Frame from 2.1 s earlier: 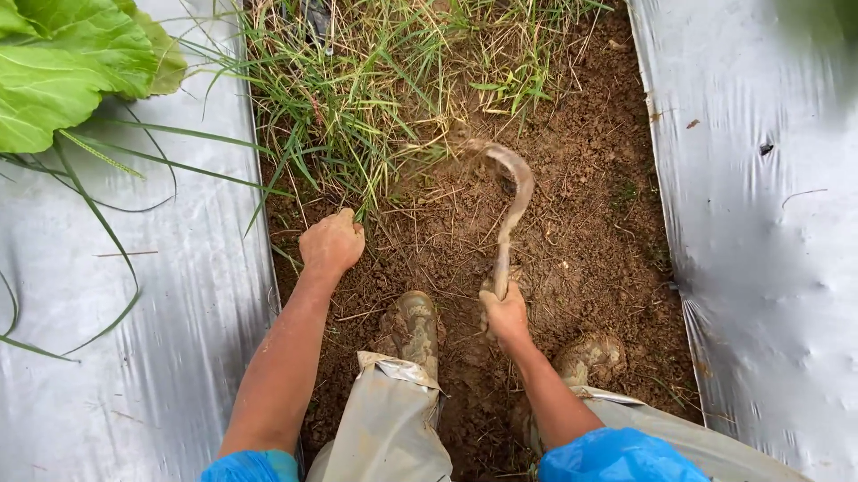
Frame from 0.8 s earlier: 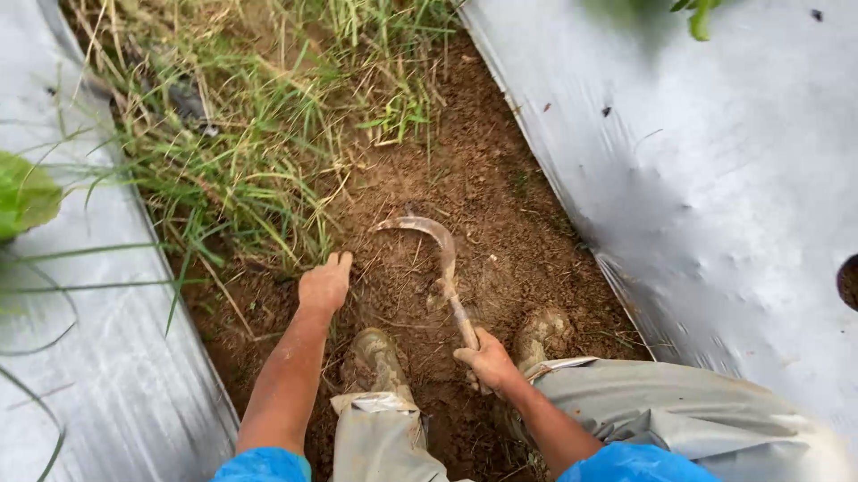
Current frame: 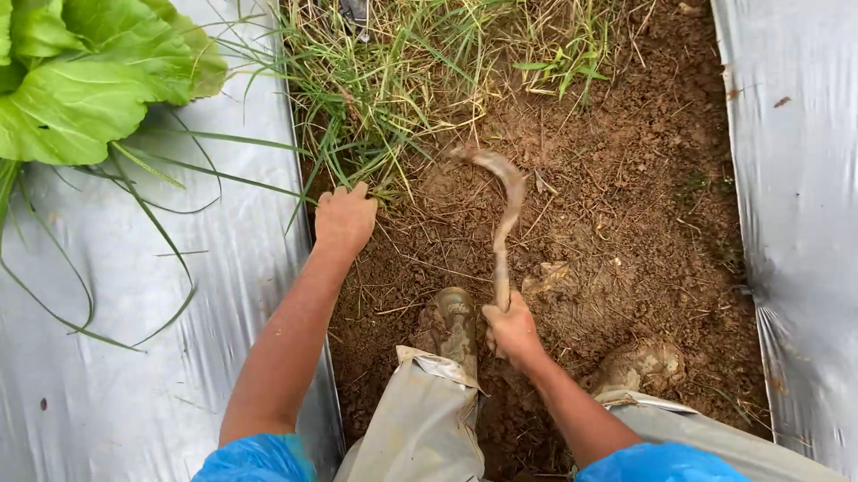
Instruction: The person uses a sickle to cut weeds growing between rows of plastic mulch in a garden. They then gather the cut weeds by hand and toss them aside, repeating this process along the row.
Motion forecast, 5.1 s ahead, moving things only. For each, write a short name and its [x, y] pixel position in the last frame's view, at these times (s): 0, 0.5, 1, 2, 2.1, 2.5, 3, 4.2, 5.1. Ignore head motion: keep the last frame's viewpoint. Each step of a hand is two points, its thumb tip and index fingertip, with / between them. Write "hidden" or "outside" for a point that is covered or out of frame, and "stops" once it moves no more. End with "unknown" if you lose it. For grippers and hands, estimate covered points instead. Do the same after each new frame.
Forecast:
curved sickle with wooden handle: [501, 234] [481, 248] [523, 238] [482, 231] [434, 266] [424, 262] [436, 254] [431, 264] [497, 239]
left hand: [367, 209]/[363, 217] [354, 207]/[352, 214] [356, 210]/[350, 219] [334, 197]/[329, 201] [333, 196]/[335, 201] [324, 194]/[331, 199] [324, 190]/[329, 189] [333, 204]/[382, 177] [381, 187]/[385, 185]
right hand: [486, 307]/[492, 307] [487, 319]/[495, 314] [502, 312]/[508, 307] [456, 295]/[461, 289] [440, 335]/[445, 328] [427, 333]/[433, 326] [447, 324]/[454, 317] [438, 334]/[447, 326] [484, 316]/[489, 308]

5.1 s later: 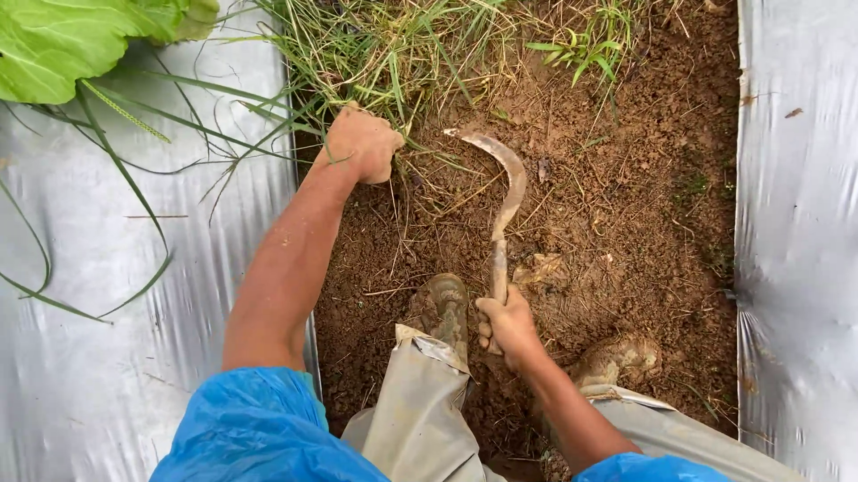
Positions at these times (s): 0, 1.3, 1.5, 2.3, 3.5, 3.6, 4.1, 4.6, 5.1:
curved sickle with wooden handle: [500, 225] [467, 158] [508, 170] [455, 172] [429, 179] [432, 204] [485, 228] [523, 192] [513, 187]
bunch of grassy weeds with roots: [359, 91] [353, 50] [350, 90] [344, 86] [343, 95] [354, 80] [365, 113] [320, 64] [319, 66]
left hand: [383, 160]/[386, 159] [343, 110]/[357, 82] [356, 146]/[351, 153] [344, 143]/[338, 152] [343, 160]/[355, 135] [347, 163]/[377, 133] [363, 179]/[372, 172] [304, 120]/[319, 94] [303, 128]/[309, 90]
right hand: [481, 302]/[486, 295] [454, 229]/[462, 221] [483, 241]/[490, 238] [445, 241]/[448, 236] [426, 251]/[431, 244] [430, 284]/[437, 272] [468, 306]/[474, 293] [488, 261]/[496, 257] [472, 252]/[480, 247]

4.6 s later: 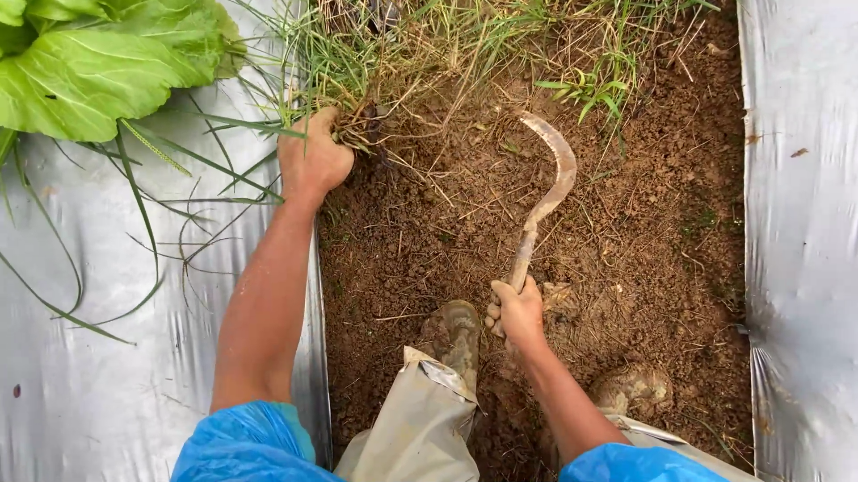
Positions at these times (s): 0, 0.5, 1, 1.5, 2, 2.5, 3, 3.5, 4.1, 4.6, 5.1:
curved sickle with wooden handle: [532, 220] [523, 214] [447, 224] [449, 249] [471, 213] [485, 210] [503, 134] [496, 165] [496, 189] [479, 124] [481, 122]
bunch of grassy weeds with roots: [342, 100] [340, 102] [341, 99] [314, 86] [293, 67] [322, 100] [358, 116] [375, 130] stops
left hand: [325, 150]/[339, 126] [323, 158]/[329, 122] [329, 126]/[334, 137] [310, 111]/[312, 113] [286, 73]/[290, 67] [310, 157]/[304, 147] [365, 198]/[363, 161] [388, 204]/[394, 184] stops
right hand: [498, 287]/[506, 282] [482, 276]/[490, 272] [433, 299]/[438, 293] [450, 321]/[452, 310] [449, 282]/[454, 278] [468, 276]/[474, 276] [487, 196]/[500, 195] [489, 230]/[498, 229] [484, 254]/[491, 253] [469, 193]/[477, 187] [469, 191]/[477, 191]

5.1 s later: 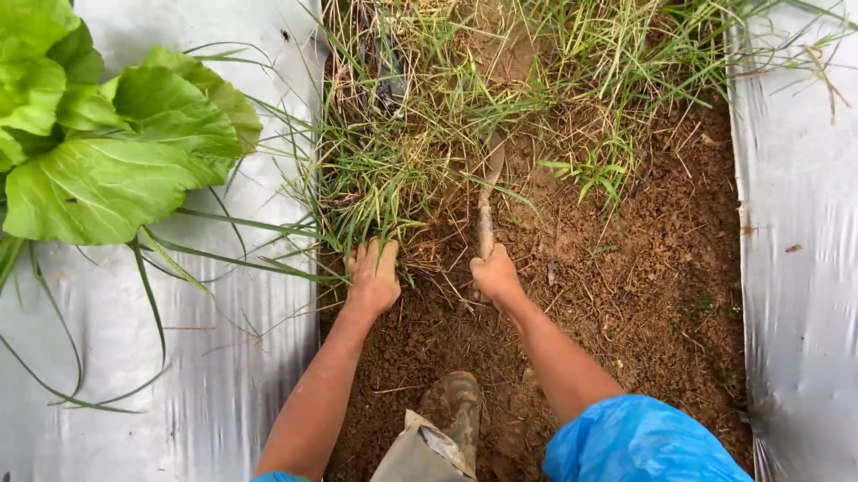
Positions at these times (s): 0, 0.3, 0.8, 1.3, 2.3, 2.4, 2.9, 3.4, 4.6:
curved sickle with wooden handle: [485, 195] [480, 204] [485, 241] [458, 250] [440, 230] [427, 236] [430, 255] [433, 265] [446, 303]
bunch of grassy weeds with roots: [377, 204] [377, 203] [377, 203] [374, 206] [372, 202] [367, 208] [370, 206] [368, 212] [401, 201]
left hand: [389, 274]/[393, 248] [387, 275]/[394, 247] [389, 278]/[393, 247] [392, 276]/[393, 251] [372, 270]/[380, 252] [370, 269]/[379, 252] [372, 266]/[377, 253] [369, 271]/[379, 254] [408, 260]/[433, 248]
right hand: [473, 262]/[480, 260] [468, 266]/[474, 264] [471, 309]/[480, 310] [453, 310]/[457, 307] [430, 289]/[429, 287] [417, 284]/[418, 282] [421, 318]/[424, 311] [424, 324]/[429, 323] [441, 387]/[451, 376]

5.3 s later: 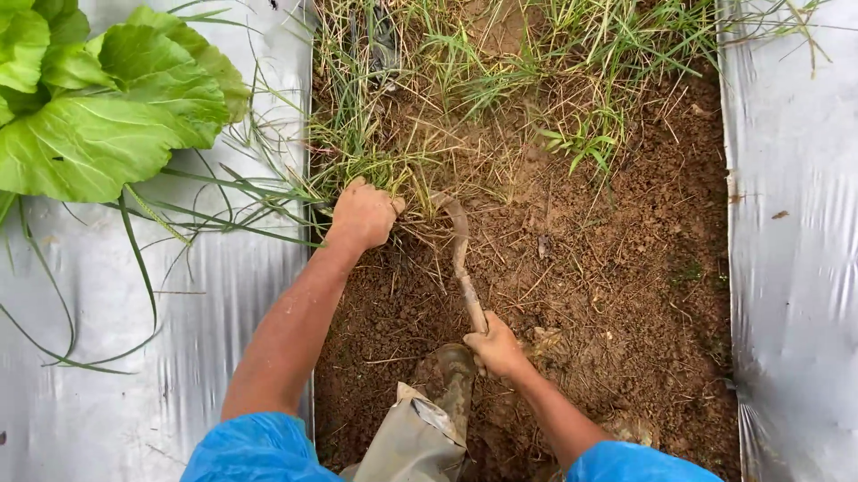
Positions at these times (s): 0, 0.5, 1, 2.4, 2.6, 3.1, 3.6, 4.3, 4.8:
curved sickle with wooden handle: [460, 265] [478, 235] [507, 205] [433, 225] [473, 254] [470, 296] [472, 214] [503, 217] [553, 274]
bunch of grassy weeds with roots: [359, 185] [365, 184] [361, 190] [341, 210] [340, 222] [344, 251] [351, 269] [380, 260] [380, 240]
left hand: [395, 211]/[379, 223] [386, 208]/[380, 218] [380, 219]/[365, 229] [355, 255]/[339, 259] [360, 263]/[351, 277] [356, 309]/[373, 279] [379, 330]/[403, 294] [409, 296]/[422, 281] [391, 260]/[398, 218]
right hand: [469, 338]/[472, 330] [466, 308]/[471, 301] [463, 268]/[471, 265] [436, 294]/[439, 290] [487, 322]/[494, 311] [498, 361]/[497, 351] [468, 289]/[479, 276] [496, 300]/[508, 286] [566, 349]/[571, 335]

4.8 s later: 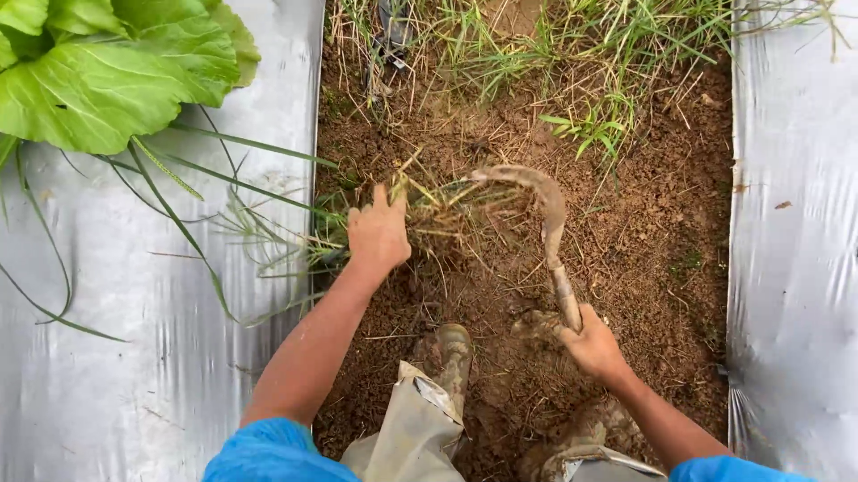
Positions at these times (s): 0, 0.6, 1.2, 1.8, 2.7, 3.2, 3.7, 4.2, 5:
curved sickle with wooden handle: [552, 258] [576, 229] [534, 238] [739, 321] outside outside outside outside hidden
bunch of grassy weeds with roots: [382, 217] [407, 206] [417, 229] [547, 194] [772, 268] [741, 236] [651, 194] [796, 227] outside
left hand: [393, 238]/[401, 196] [397, 228]/[405, 220] [429, 254]/[451, 248] [542, 251]/[529, 201] [796, 313]/[746, 246] [712, 259]/[764, 237] [640, 217]/[659, 202] [741, 264]/[778, 211] outside
right hand: [563, 333]/[568, 320] [542, 298]/[550, 294] [511, 309]/[519, 308] [678, 400]/[699, 377] outside outside outside outside outside

